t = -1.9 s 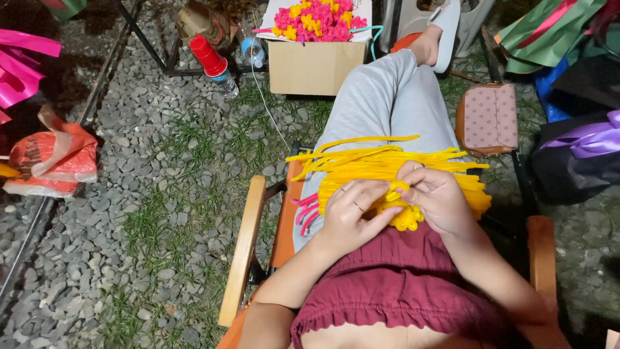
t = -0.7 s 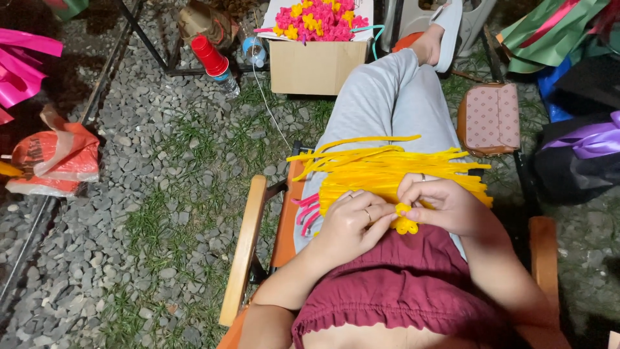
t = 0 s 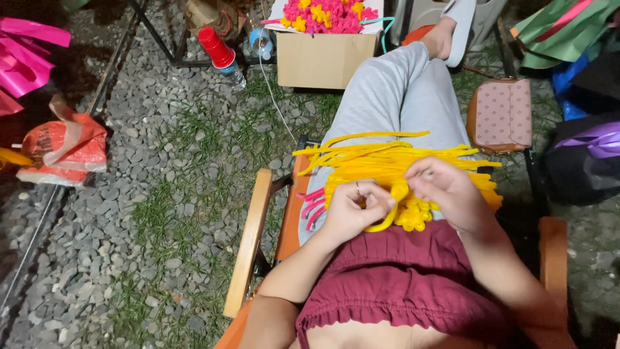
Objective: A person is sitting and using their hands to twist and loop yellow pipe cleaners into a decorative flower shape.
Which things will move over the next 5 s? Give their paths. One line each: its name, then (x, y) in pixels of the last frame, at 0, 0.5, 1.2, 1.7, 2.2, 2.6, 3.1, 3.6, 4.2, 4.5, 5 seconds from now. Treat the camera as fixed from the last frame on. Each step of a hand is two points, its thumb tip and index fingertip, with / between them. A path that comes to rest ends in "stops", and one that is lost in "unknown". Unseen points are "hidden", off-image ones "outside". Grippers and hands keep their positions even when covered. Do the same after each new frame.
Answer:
yellow pipe cleaner flower: (398, 191) (392, 184) (398, 194) (389, 202) (392, 194) (370, 143) (355, 140) (363, 146) (372, 146) (374, 141) (366, 140)
left hand: (391, 207)/(393, 204) (386, 192)/(387, 194) (389, 205)/(394, 203) (390, 217)/(389, 211) (399, 207)/(392, 208) (380, 154)/(374, 152) (362, 143)/(362, 139) (369, 152)/(366, 122) (378, 155)/(372, 150) (371, 148)/(372, 144) (366, 144)/(364, 140)
right hand: (415, 181)/(408, 172) (397, 195)/(398, 193) (400, 193)/(397, 194) (386, 205)/(388, 198) (387, 196)/(399, 199) (383, 159)/(377, 147) (381, 145)/(380, 141) (399, 150)/(396, 151) (412, 145)/(408, 143) (409, 131)/(423, 132) (388, 142)/(380, 135)

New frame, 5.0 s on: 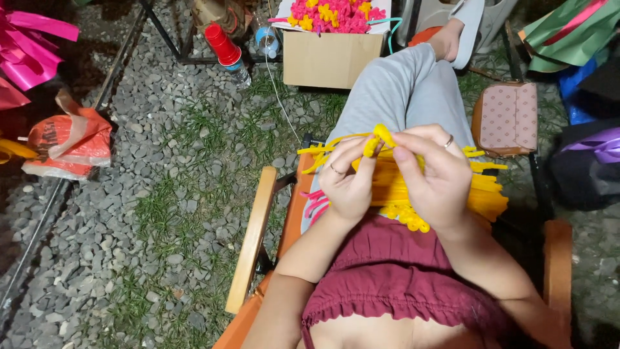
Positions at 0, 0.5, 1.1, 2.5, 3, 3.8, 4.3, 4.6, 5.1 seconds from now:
yellow pipe cleaner flower: (377, 141) (371, 150) (380, 141) (403, 157) (421, 182) (408, 184) (423, 205) (415, 201) (382, 152)
left hand: (377, 145)/(374, 141) (380, 154)/(376, 154) (381, 151)/(380, 142) (400, 170)/(400, 155) (400, 200)/(417, 185) (407, 196)/(401, 204) (403, 213)/(414, 200) (420, 207)/(414, 202) (367, 164)/(384, 136)
right hand: (399, 143)/(392, 135) (388, 151)/(377, 148) (400, 143)/(402, 124) (423, 166)/(408, 165) (423, 175)/(428, 177) (422, 185)/(422, 193) (432, 198)/(438, 200) (426, 192)/(433, 196) (408, 166)/(406, 157)

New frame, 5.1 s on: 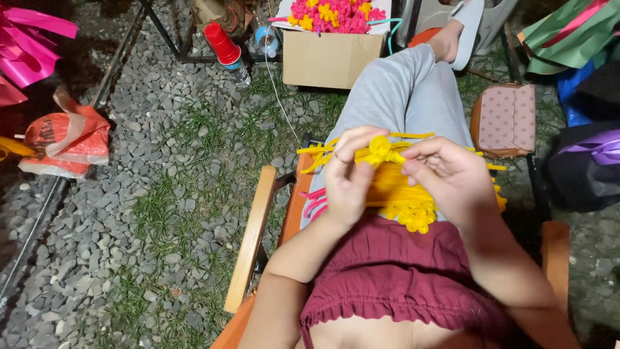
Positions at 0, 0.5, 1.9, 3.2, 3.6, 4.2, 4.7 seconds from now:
yellow pipe cleaner flower: (382, 151) (384, 151) (407, 168) (408, 192) (415, 196) (418, 193) (419, 199)
left hand: (367, 164)/(383, 135) (382, 157)/(384, 153) (404, 173)/(406, 164) (413, 202)/(410, 194) (419, 209)/(419, 194) (421, 198)/(419, 196) (413, 205)/(419, 206)
right hand: (407, 166)/(406, 157) (411, 161)/(407, 154) (421, 173)/(416, 160) (417, 193)/(424, 194) (431, 189)/(430, 195) (433, 189)/(431, 189) (445, 194)/(436, 201)

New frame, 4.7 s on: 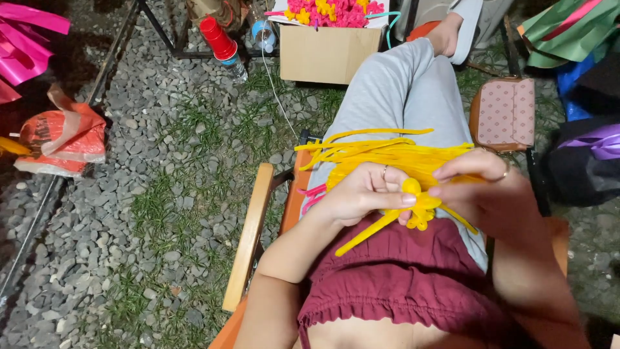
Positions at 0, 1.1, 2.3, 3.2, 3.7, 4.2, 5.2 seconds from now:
yellow pipe cleaner flower: (418, 197) (416, 205) (403, 137) (416, 146) (411, 145) (411, 144) (405, 136)
left hand: (411, 203)/(417, 204) (416, 222)/(417, 221) (404, 138)/(403, 134) (416, 150)/(410, 143) (413, 152)/(414, 151) (412, 143)/(410, 141) (404, 136)/(396, 139)
right hand: (444, 191)/(435, 199) (422, 214)/(422, 222) (420, 156)/(411, 161) (434, 148)/(436, 153) (431, 143)/(426, 152) (449, 141)/(430, 144) (433, 136)/(434, 128)

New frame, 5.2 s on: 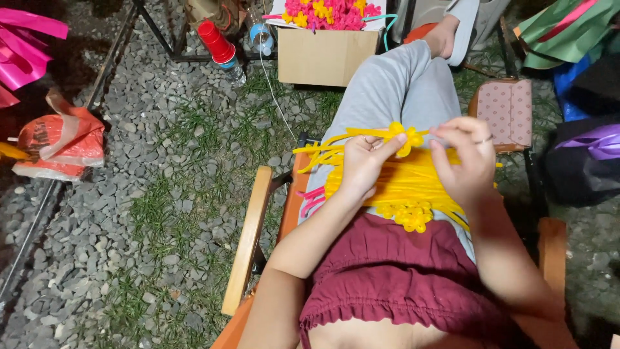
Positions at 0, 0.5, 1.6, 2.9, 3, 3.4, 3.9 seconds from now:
yellow pipe cleaner flower: (403, 139) (408, 149) (417, 149) (410, 158) (411, 160) (408, 162) (408, 178)
left hand: (402, 138)/(395, 142) (410, 148)/(391, 148) (415, 154)/(414, 149) (415, 165)/(410, 165) (414, 166)/(410, 168) (409, 164)/(392, 172) (405, 184)/(401, 179)
right hand: (432, 139)/(432, 131) (428, 146)/(422, 152) (426, 147)/(421, 151) (423, 142)/(426, 149) (422, 144)/(426, 150) (426, 142)/(422, 131) (422, 150)/(413, 156)

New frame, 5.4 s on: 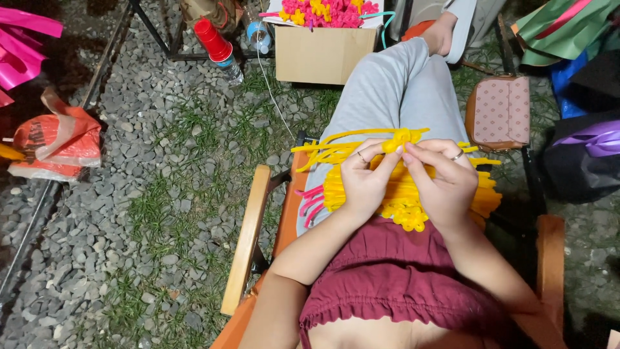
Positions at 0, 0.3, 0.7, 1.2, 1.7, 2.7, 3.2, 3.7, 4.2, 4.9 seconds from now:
yellow pipe cleaner flower: (399, 142) (400, 142) (402, 146) (414, 178) (412, 189) (410, 188) (408, 184) (411, 200) (413, 180) (413, 180)
left hand: (399, 148)/(402, 150) (398, 149)/(402, 148) (406, 158)/(403, 156) (410, 181)/(411, 179) (414, 195)/(389, 196) (410, 191)/(400, 193) (409, 189)/(397, 191) (410, 209)/(407, 206) (413, 183)/(409, 177) (413, 185)/(408, 187)
right hand: (407, 150)/(409, 143) (404, 154)/(405, 144) (495, 181)/(411, 146) (423, 166)/(417, 152) (428, 180)/(418, 186) (422, 184)/(426, 186) (425, 198)/(415, 171) (422, 198)/(421, 204) (420, 173)/(426, 177) (438, 163)/(437, 157)

